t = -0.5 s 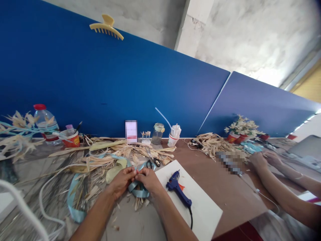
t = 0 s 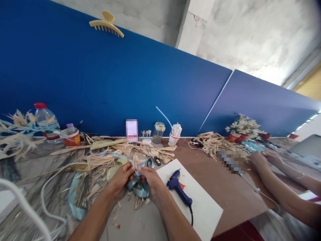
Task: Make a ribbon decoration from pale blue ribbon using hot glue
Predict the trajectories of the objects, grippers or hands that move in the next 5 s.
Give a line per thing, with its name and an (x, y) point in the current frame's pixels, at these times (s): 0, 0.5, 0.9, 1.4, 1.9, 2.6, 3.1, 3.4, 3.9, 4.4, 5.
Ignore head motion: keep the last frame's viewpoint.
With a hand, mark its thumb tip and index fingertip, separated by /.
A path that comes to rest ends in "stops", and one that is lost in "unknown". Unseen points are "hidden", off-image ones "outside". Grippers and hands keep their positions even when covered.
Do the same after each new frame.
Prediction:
right hand: (137, 168)/(140, 175) (135, 176)/(137, 177) (135, 177)/(137, 177) (135, 177)/(138, 177) (136, 178)/(138, 178) (140, 171)/(142, 173) (138, 173)/(139, 175) (138, 174)/(139, 176) (134, 178)/(134, 177) (133, 179)/(134, 179) (134, 176)/(133, 178)

